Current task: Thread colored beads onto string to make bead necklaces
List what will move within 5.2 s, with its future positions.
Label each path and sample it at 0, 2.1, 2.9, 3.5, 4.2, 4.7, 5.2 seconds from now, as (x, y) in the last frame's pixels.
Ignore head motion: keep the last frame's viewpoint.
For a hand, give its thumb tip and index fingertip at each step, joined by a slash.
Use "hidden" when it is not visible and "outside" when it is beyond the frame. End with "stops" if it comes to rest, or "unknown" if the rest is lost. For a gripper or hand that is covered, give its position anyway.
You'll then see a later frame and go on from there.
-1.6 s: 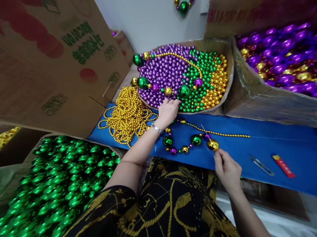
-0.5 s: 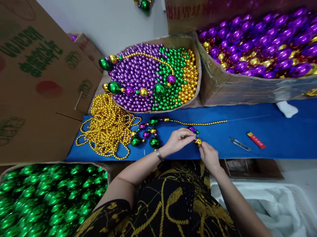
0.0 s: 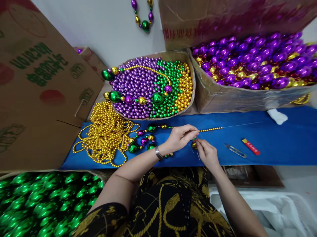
long beading needle: hidden (170, 144) (171, 146) (172, 147) (176, 148) (182, 136) (195, 132)
large green bead: hidden (99, 154) (151, 135) (154, 136) (164, 141) (186, 142) (198, 140)
left hand: (198, 133)/(199, 134) (87, 157)/(92, 145) (158, 140)/(150, 126) (163, 140)/(152, 127) (168, 149)/(160, 130) (167, 115)/(170, 112) (175, 105)/(178, 107)
right hand: (197, 143)/(193, 141) (180, 157)/(176, 153) (182, 158)/(177, 154) (182, 158)/(179, 155) (182, 156)/(178, 152) (191, 152)/(188, 152) (200, 150)/(199, 154)

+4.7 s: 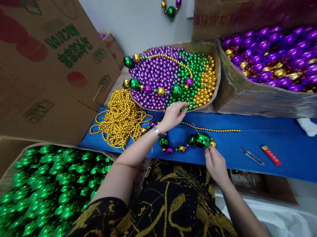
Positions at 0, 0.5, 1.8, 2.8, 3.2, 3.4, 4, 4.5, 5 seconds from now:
partly strung multicolor bead necklace: (171, 140) (171, 140) (171, 140) (171, 140) (171, 140) (171, 140) (171, 140) (183, 138) (179, 137)
long beading needle: (198, 132) (214, 131) (211, 129) (207, 140) (217, 147) (224, 148) (246, 150) (303, 142) outside
large green bead: (202, 140) (213, 140) (212, 140) (207, 146) (208, 154) (210, 155) (217, 154) (214, 150) (220, 146)
small gold bead: hidden hidden (206, 115) (207, 135) (219, 145) (221, 146) (231, 150) (242, 155) (249, 146)
left hand: (187, 109)/(189, 107) (195, 100)/(196, 103) (206, 114)/(208, 112) (211, 139)/(207, 132) (218, 151)/(220, 151) (227, 147)/(229, 147) (222, 158)/(224, 153) (219, 157)/(222, 148) (216, 153)/(224, 139)
right hand: (206, 150)/(203, 150) (217, 150)/(215, 154) (220, 151)/(216, 149) (212, 155)/(210, 153) (219, 155)/(216, 147) (216, 153)/(211, 150) (244, 153)/(237, 151) (286, 152)/(274, 151) (311, 146)/(299, 147)

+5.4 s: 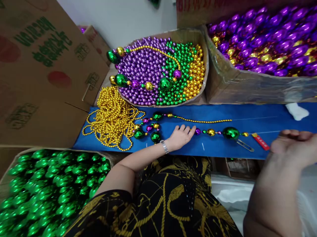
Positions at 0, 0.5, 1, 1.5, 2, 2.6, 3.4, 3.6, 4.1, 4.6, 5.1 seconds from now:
partly strung multicolor bead necklace: (158, 130) (157, 125) (163, 124) (149, 132) stops
long beading needle: outside outside (267, 114) (272, 117) (243, 118) (223, 121) (203, 136) (206, 136) (205, 140) (203, 139) (210, 133)
medium gold bead: (211, 133) (199, 130) stops
small purple bead: (219, 133) (206, 130) (206, 130) (206, 130) (206, 130) (206, 130) (206, 130) (206, 130) (206, 130) (206, 130) hidden
large green bead: (231, 133) (213, 134) stops
small gold bead: (246, 134) (204, 145) stops
large purple bead: hidden hidden hidden hidden (260, 54) (193, 116) (189, 120) (189, 122) (187, 129) (191, 130) (209, 124)
left hand: (186, 134)/(194, 127) (168, 135)/(179, 127) (201, 127)/(202, 121) (257, 63)/(253, 60) (260, 59)/(262, 51) (192, 115)/(195, 111) (188, 118)/(188, 115) (191, 121)/(188, 117) (190, 129)/(187, 124) (196, 135)/(190, 125) (166, 132)/(166, 121)
right hand: outside outside/(313, 132) (253, 129)/(246, 125) (255, 135)/(248, 131) (240, 137)/(234, 131) (226, 142)/(222, 137) (214, 149)/(211, 144) (215, 150)/(212, 145) (214, 153)/(211, 148) (210, 151)/(208, 147) (210, 146)/(207, 143)

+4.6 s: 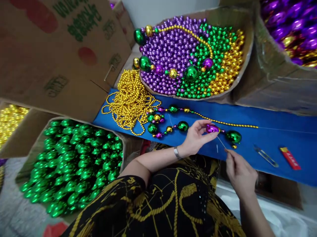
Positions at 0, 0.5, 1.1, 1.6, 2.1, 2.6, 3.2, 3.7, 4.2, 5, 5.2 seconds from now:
long beading needle: (221, 142) (232, 136) (241, 133) (231, 131) (216, 136) (218, 137) (226, 137) (222, 136) (219, 136) (224, 123) (221, 124)
large purple bead: (212, 129) (233, 127) (241, 122) (230, 121) (210, 125) (212, 125) (223, 124) (218, 122) (215, 123) (229, 135) (226, 135)
left hand: (218, 135)/(211, 124) (184, 126)/(186, 115) (151, 114)/(149, 110) (164, 116)/(160, 105) (214, 127)/(213, 117) (216, 121)/(214, 116) (231, 124)/(226, 117) (223, 123)/(220, 116) (220, 125)/(218, 117) (209, 94)/(211, 98) (216, 96)/(219, 93)
right hand: (227, 156)/(225, 150) (228, 150)/(225, 146) (235, 149)/(232, 144) (230, 147)/(225, 143) (222, 148)/(217, 144) (224, 149)/(220, 142) (232, 151)/(229, 144) (227, 148)/(225, 143) (225, 147)/(222, 141) (230, 143)/(225, 141) (228, 144)/(224, 140)

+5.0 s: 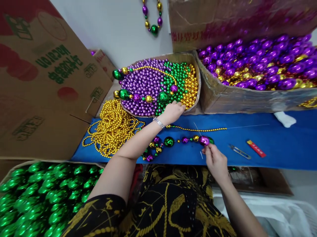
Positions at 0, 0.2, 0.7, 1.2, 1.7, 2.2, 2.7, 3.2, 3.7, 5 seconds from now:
partly strung multicolor bead necklace: (159, 145) (159, 145) (159, 145) (159, 145) (159, 145) (159, 145) (159, 145) (159, 145) (159, 145) (158, 138)
long beading needle: (198, 131) (196, 133) (189, 133) (189, 134) (188, 135) (195, 146) (202, 149) (213, 153) (245, 136) (240, 128)
large green bead: (211, 142) (211, 142) (211, 142) (211, 142) (211, 142) (211, 142) (211, 142) (211, 142) (211, 142) (191, 147)
large purple bead: (204, 140) (202, 141) (197, 142) (195, 144) (195, 143) (197, 150) hidden hidden hidden hidden
small green bead: hidden (184, 108) (179, 122) (178, 123) (179, 124) hidden hidden hidden hidden hidden
left hand: (181, 110)/(184, 112) (185, 111)/(187, 108) (178, 121)/(181, 120) (177, 119)/(181, 122) (178, 121)/(182, 124) (193, 147)/(195, 145) (205, 154)/(208, 153) (207, 154)/(208, 154) (209, 157)/(210, 155) (190, 137)/(186, 140)
right hand: (206, 147)/(203, 146) (205, 148)/(202, 146) (201, 151)/(198, 147) (200, 151)/(197, 148) (200, 152)/(197, 148) (199, 153)/(196, 151) (206, 156)/(204, 150) (207, 153)/(205, 151) (234, 147)/(229, 149) (236, 142)/(235, 139)

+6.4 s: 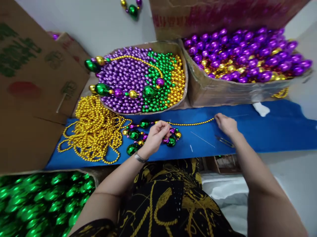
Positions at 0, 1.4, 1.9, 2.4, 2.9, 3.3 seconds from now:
partly strung multicolor bead necklace: (146, 135) (149, 138) (151, 139) (149, 142) (148, 142) (147, 143)
large green bead: (171, 142) (166, 141) (162, 139) (165, 138) (155, 142) hidden
left hand: (171, 126)/(170, 129) (161, 116)/(168, 124) (167, 120)/(168, 120) (172, 130)/(174, 131) (169, 126)/(169, 127) (170, 133)/(173, 132)
right hand: (215, 117)/(215, 119) (151, 120)/(143, 119) (175, 129)/(175, 130) (170, 126)/(164, 128) (176, 133)/(178, 134) (174, 133)/(172, 133)

